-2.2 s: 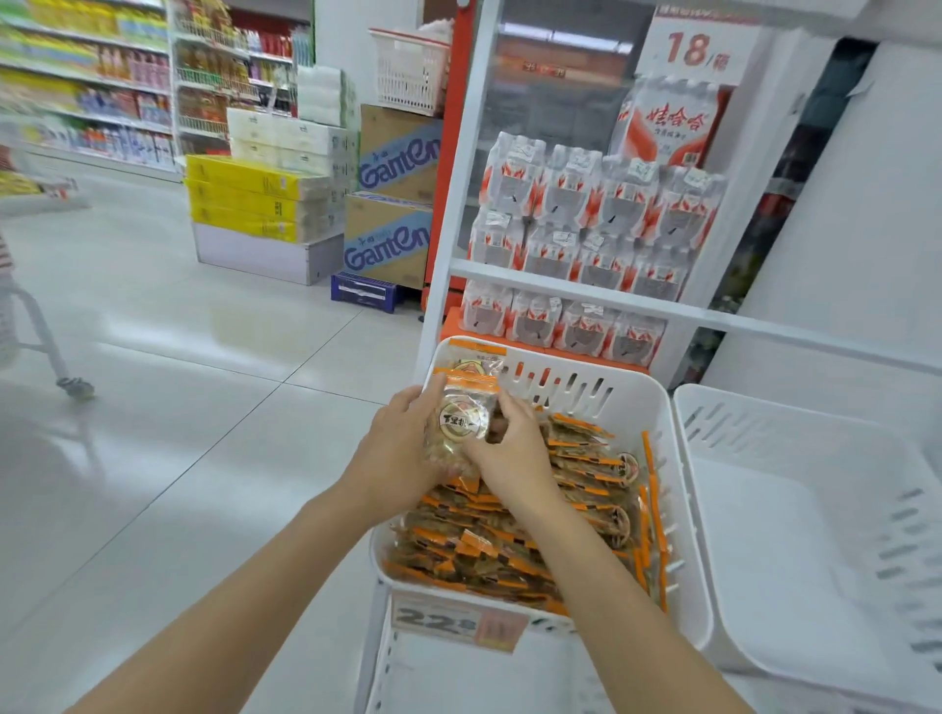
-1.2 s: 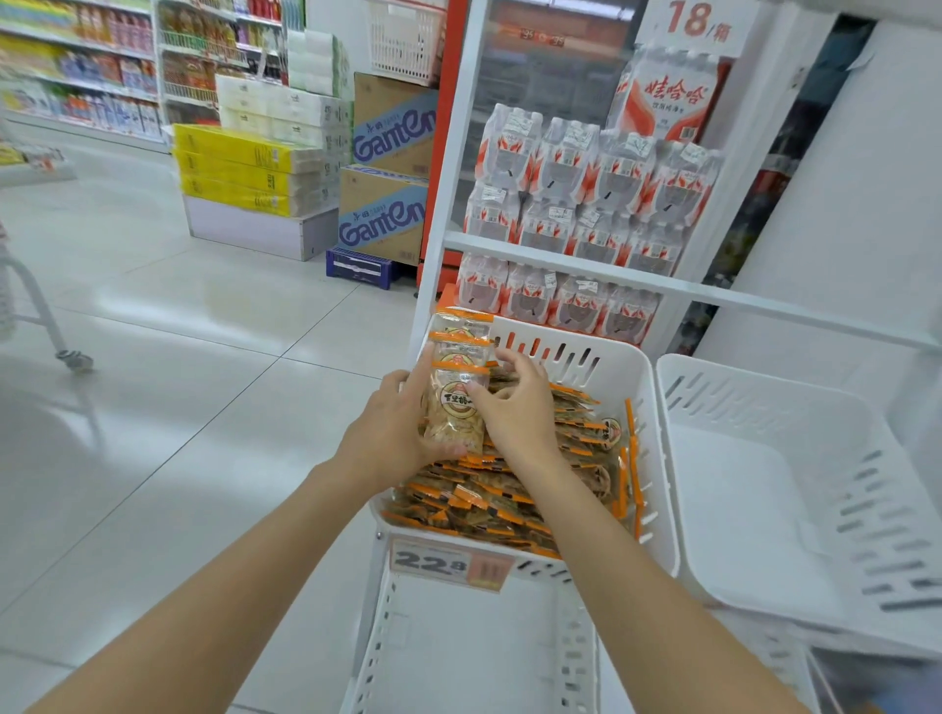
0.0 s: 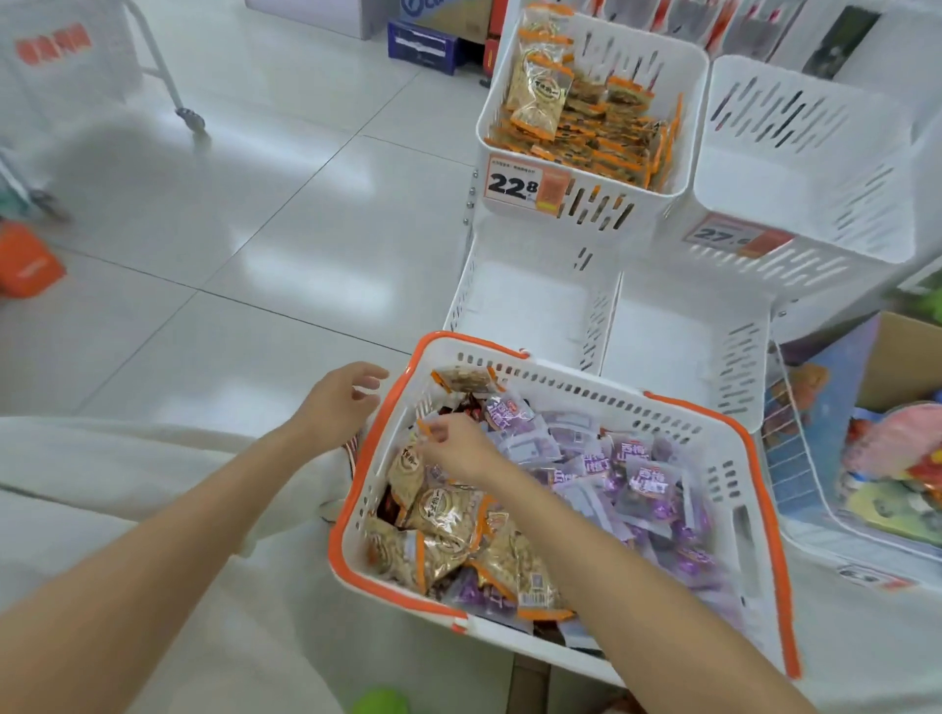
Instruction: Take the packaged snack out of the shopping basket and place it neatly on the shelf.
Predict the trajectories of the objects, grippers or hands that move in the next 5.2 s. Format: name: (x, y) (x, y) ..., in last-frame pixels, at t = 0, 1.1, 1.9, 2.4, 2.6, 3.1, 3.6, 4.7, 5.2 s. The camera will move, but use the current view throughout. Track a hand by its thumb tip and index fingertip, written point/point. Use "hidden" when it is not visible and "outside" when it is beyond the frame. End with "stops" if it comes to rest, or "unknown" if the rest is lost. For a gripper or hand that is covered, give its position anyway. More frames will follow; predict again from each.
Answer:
bunch of orange-edged snack packets: (409, 468) (448, 385) (428, 386) (403, 377) (463, 350) (553, 166) (540, 108) (521, 122) (521, 112)
left hand: (372, 397)/(385, 379) (468, 354)/(457, 342) (447, 395)/(445, 370) (418, 392)/(407, 349) (451, 323)/(445, 318) (574, 89)/(542, 168) (528, 91)/(525, 109) (506, 89)/(484, 61) (457, 343)/(460, 323)
right hand: (420, 453)/(428, 460) (470, 329)/(447, 365) (471, 393)/(483, 340) (499, 399)/(505, 382) (489, 353)/(478, 350) (550, 162)/(552, 147) (536, 100)/(561, 85) (537, 91)/(580, 76) (497, 365)/(496, 343)

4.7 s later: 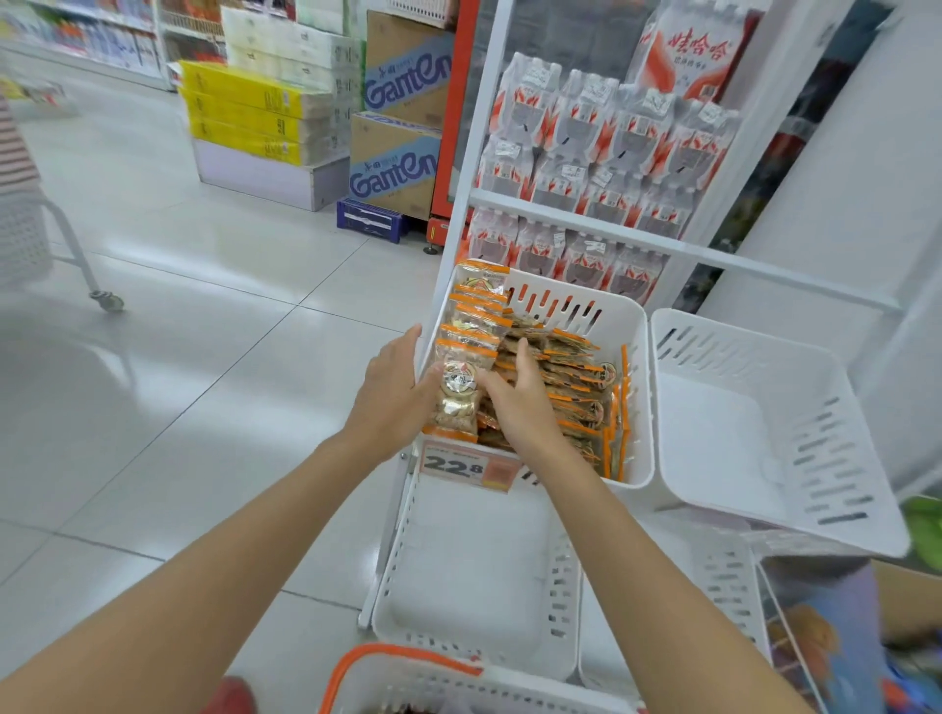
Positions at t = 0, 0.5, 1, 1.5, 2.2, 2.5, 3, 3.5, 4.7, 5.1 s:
left hand: (441, 361)/(417, 323) outside/(386, 688) outside outside outside outside outside outside outside outside/(490, 660)
right hand: (477, 365)/(522, 336) outside/(439, 703) outside outside outside outside outside outside outside (541, 674)/(478, 676)

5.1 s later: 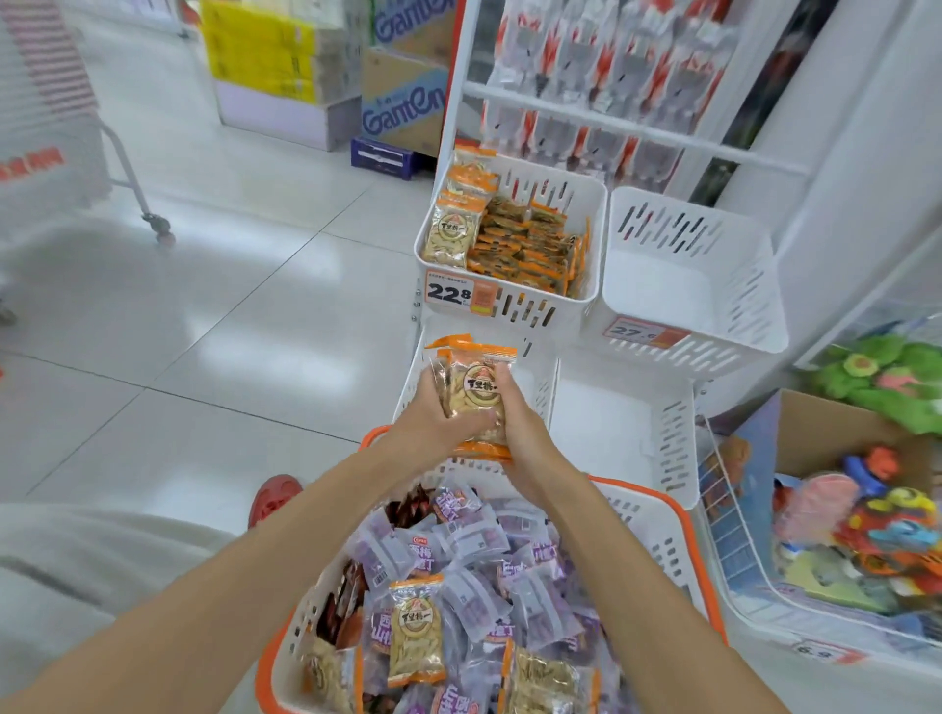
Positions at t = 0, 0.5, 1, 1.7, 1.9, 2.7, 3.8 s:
bunch of orange-edged snack packets: (474, 395) (520, 260) (513, 209) (503, 262) (503, 269) (497, 265) (503, 230)
left hand: (499, 414)/(467, 374) (544, 229)/(528, 207) (474, 186)/(471, 165) (497, 218)/(481, 176) (496, 231)/(478, 186) (485, 216)/(476, 187) (477, 580)/(495, 569)
right hand: (495, 366)/(459, 385) (518, 239)/(504, 242) (504, 185)/(537, 186) (498, 220)/(537, 194) (513, 206)/(526, 192) (500, 229)/(527, 219) (562, 689)/(556, 654)

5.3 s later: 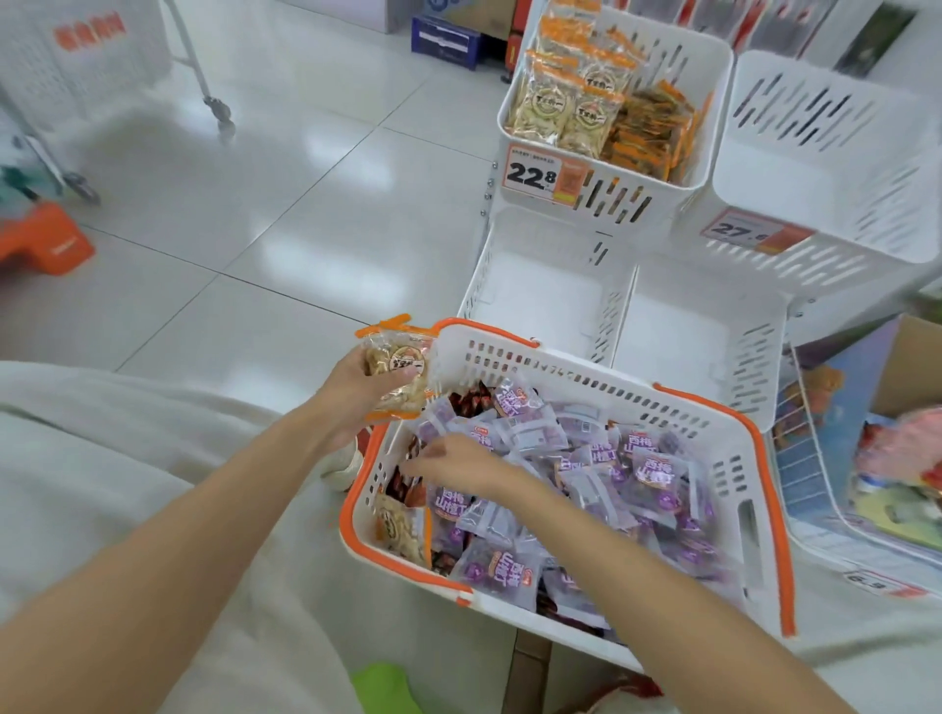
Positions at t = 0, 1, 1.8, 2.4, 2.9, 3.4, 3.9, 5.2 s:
bunch of orange-edged snack packets: (592, 118) (592, 118) (592, 118) (592, 118) (592, 118) (592, 118) (595, 101) (607, 62)
bunch of orange-edged snack packets: (396, 369) (539, 308) (594, 122) (587, 120) (596, 78) hidden hidden hidden
orange-edged clear snack packet: hidden hidden (561, 171) (544, 189) (607, 127) (590, 114) (589, 108) (589, 120)
left hand: (419, 371)/(406, 357) (573, 260)/(534, 297) (582, 118)/(570, 77) (582, 125)/(574, 88) (595, 111)/(585, 81) (585, 144)/(594, 68) (592, 129)/(590, 79) (600, 146)/(592, 79)
right hand: (402, 469)/(427, 484) (547, 320)/(526, 307) (577, 130)/(603, 117) (573, 191)/(568, 189) (599, 161)/(603, 148) (617, 99)/(623, 97) (608, 73)/(615, 68) (628, 84)/(620, 82)

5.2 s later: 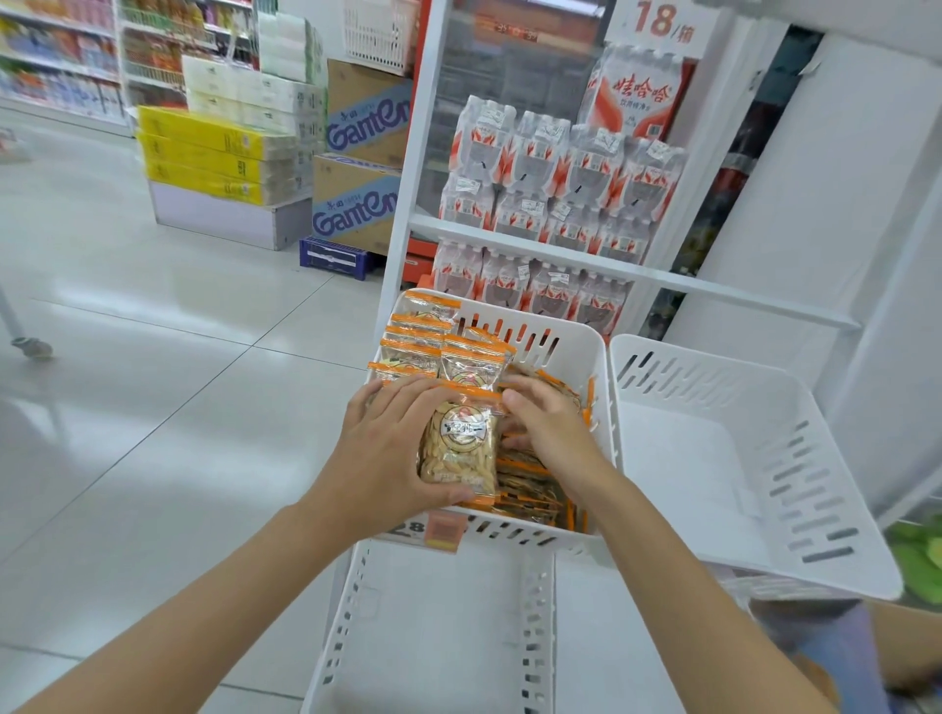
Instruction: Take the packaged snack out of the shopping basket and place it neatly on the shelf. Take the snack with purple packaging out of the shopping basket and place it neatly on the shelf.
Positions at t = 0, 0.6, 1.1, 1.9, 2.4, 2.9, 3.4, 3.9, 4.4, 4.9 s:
left hand: (479, 492)/(456, 396) (471, 477)/(470, 397) (454, 454)/(451, 381) (435, 444)/(426, 370) (469, 665)/(459, 583) outside outside outside outside outside
right hand: (501, 393)/(492, 383) (503, 396)/(490, 383) (462, 439)/(498, 368) (476, 458)/(479, 430) (557, 652)/(550, 586) outside outside outside outside outside

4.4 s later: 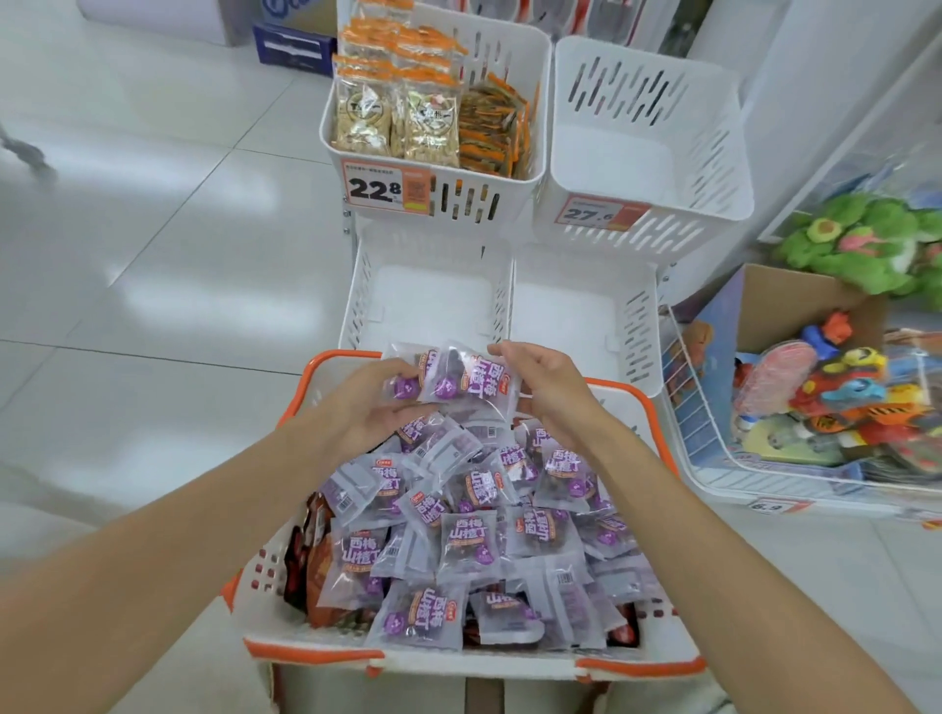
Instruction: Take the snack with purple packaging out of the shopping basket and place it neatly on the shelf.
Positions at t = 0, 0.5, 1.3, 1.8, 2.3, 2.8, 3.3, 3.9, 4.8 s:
bunch of purple snack packets: (453, 378) (519, 322) (585, 194) (567, 202) (578, 186) stops
bunch of purple snack packets: hidden hidden hidden hidden (554, 421) (564, 411) (490, 421) (511, 354) (581, 213)
left hand: (424, 380)/(425, 367) (489, 288)/(501, 284) (583, 200)/(572, 116) (583, 202)/(575, 121) (521, 324)/(519, 286) (570, 442)/(571, 407) (475, 389)/(480, 404) (481, 358)/(484, 340) (567, 255)/(578, 186)
right hand: (490, 345)/(482, 350) (539, 341)/(541, 317) (574, 191)/(574, 179) (572, 200)/(564, 189) (577, 387)/(578, 369) (560, 374)/(567, 386) (559, 447)/(575, 421) (551, 351)/(552, 318) (585, 216)/(603, 159)

